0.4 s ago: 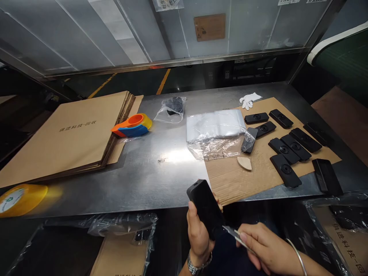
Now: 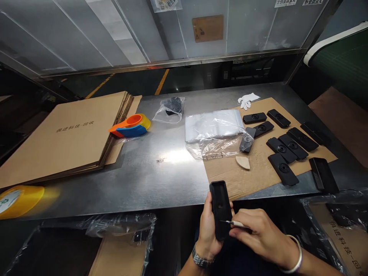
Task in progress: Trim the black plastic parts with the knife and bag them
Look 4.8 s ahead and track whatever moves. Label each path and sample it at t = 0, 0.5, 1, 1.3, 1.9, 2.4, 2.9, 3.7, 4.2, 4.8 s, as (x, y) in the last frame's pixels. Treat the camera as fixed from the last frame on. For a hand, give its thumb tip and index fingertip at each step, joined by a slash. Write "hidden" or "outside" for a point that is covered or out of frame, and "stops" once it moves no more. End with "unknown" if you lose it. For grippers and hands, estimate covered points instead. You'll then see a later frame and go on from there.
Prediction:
black plastic housing: (221, 209) (231, 219) (238, 233) (233, 229) (228, 221) (232, 221) (228, 214) (235, 224) (236, 225) (239, 227)
cream utility knife: (238, 225) (234, 221) (244, 200) (247, 190) (242, 208) (256, 200) (260, 225) (245, 212) (245, 207) (246, 212)
left hand: (212, 192)/(230, 205) (223, 199)/(235, 212) (230, 205)/(253, 234) (223, 203)/(244, 221) (219, 201)/(233, 204) (226, 201)/(242, 209) (222, 206)/(221, 191) (230, 214)/(228, 203) (232, 217)/(230, 202) (235, 221)/(232, 205)
right hand: (231, 231)/(239, 236) (229, 225)/(237, 228) (236, 203)/(231, 202) (236, 201)/(233, 192) (234, 228)/(230, 196) (245, 204)/(238, 195) (262, 239)/(242, 207) (244, 216)/(238, 208) (245, 209)/(239, 204) (246, 215)/(240, 206)

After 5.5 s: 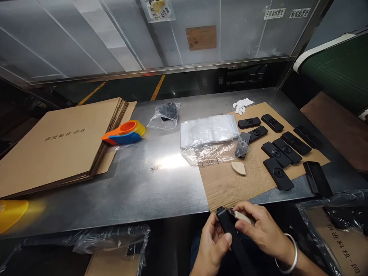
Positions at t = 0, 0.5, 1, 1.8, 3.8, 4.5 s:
black plastic housing: (233, 238) (230, 232) (222, 210) (221, 186) (226, 190) (239, 191)
cream utility knife: (243, 218) (243, 204) (241, 183) (257, 181) stops
small clear plastic bag: hidden hidden hidden (213, 138) (215, 155) (202, 177)
left hand: (232, 235)/(233, 215) (236, 238)/(230, 212) (226, 214)/(220, 193) (217, 189)/(226, 177) (215, 166)/(210, 160) (195, 189)/(197, 191)
right hand: (234, 225)/(232, 217) (235, 206)/(238, 215) (241, 185)/(242, 186) (222, 147)/(216, 141) (227, 160)/(225, 164) (244, 197)/(239, 198)

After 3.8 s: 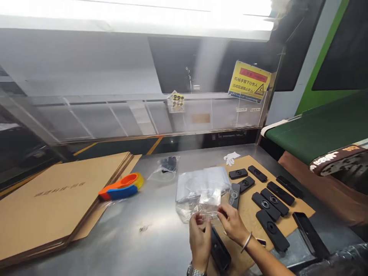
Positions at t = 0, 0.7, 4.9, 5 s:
black plastic housing: (219, 249) (233, 252) hidden hidden
black plastic housing: (273, 230) (273, 230) (246, 246) (230, 274)
small clear plastic bag: (208, 207) (195, 236) hidden hidden
left hand: (208, 220)/(203, 213) (186, 253)/(189, 257) unknown
right hand: (218, 212)/(217, 217) (237, 259)/(234, 263) (248, 261)/(248, 241) outside/(231, 267)

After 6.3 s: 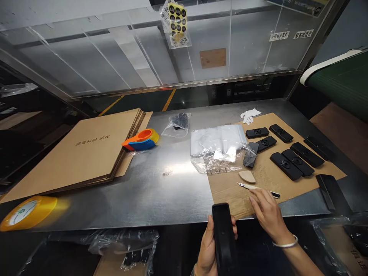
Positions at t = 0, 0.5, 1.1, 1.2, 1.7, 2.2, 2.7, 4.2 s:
black plastic housing: (224, 238) (220, 236) (214, 229) (211, 227) (210, 227) (206, 227) (195, 230) (203, 230)
cream utility knife: (259, 190) (251, 192) (243, 260) (238, 265) (234, 269) (233, 268) (229, 258) (236, 262)
left hand: (212, 213)/(229, 213) (210, 211)/(226, 207) (200, 211)/(219, 212) (197, 210)/(216, 209) (193, 213)/(213, 208) (189, 218)/(204, 203) (172, 235)/(184, 210) (187, 216)/(204, 208)
right hand: (251, 198)/(248, 192) (251, 194)/(250, 197) (239, 259)/outside (236, 267)/outside (231, 267)/outside (230, 265)/outside (239, 262)/(227, 249) (240, 263)/outside

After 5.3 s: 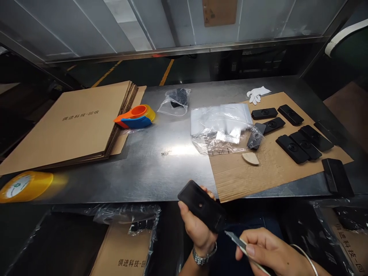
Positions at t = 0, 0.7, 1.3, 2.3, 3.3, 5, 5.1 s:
black plastic housing: (202, 206) (208, 209) (209, 209) (212, 209) hidden (235, 225) (234, 223)
cream utility knife: (245, 248) (244, 229) (244, 228) (257, 254) (242, 223) (250, 217) (252, 223)
left hand: (180, 200)/(196, 185) (187, 199)/(201, 183) (189, 197)/(207, 187) (195, 201)/(207, 184) unknown
right hand: (244, 247)/(237, 260) (252, 234)/(241, 219) (252, 230)/(241, 217) (239, 234)/(244, 262) (236, 234)/(249, 233) (243, 238)/(238, 209) (243, 245)/(238, 206)

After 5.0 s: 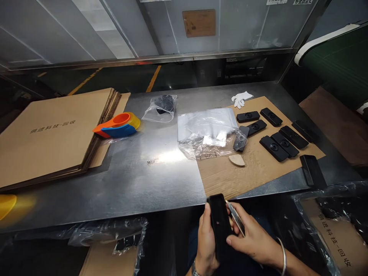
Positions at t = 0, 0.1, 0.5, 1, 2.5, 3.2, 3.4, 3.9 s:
black plastic housing: (221, 228) (220, 226) (217, 207) (217, 177) (216, 170) stops
cream utility knife: (236, 218) (237, 223) (239, 180) (229, 165) (236, 169) stops
small clear plastic bag: hidden hidden hidden hidden (213, 136) (215, 130) (218, 128) (219, 130)
left hand: (211, 204)/(226, 207) (210, 202)/(228, 206) (207, 188)/(222, 190) (212, 165)/(206, 159) (212, 135)/(215, 137) (214, 122)/(217, 123) (215, 127)/(216, 127) (217, 126)/(222, 127)
right hand: (229, 239)/(224, 212) (228, 247)/(223, 208) (239, 185)/(234, 173) (229, 161)/(227, 160) (217, 137)/(218, 138) (221, 130)/(221, 134) (223, 128)/(224, 130) (226, 127)/(224, 132)

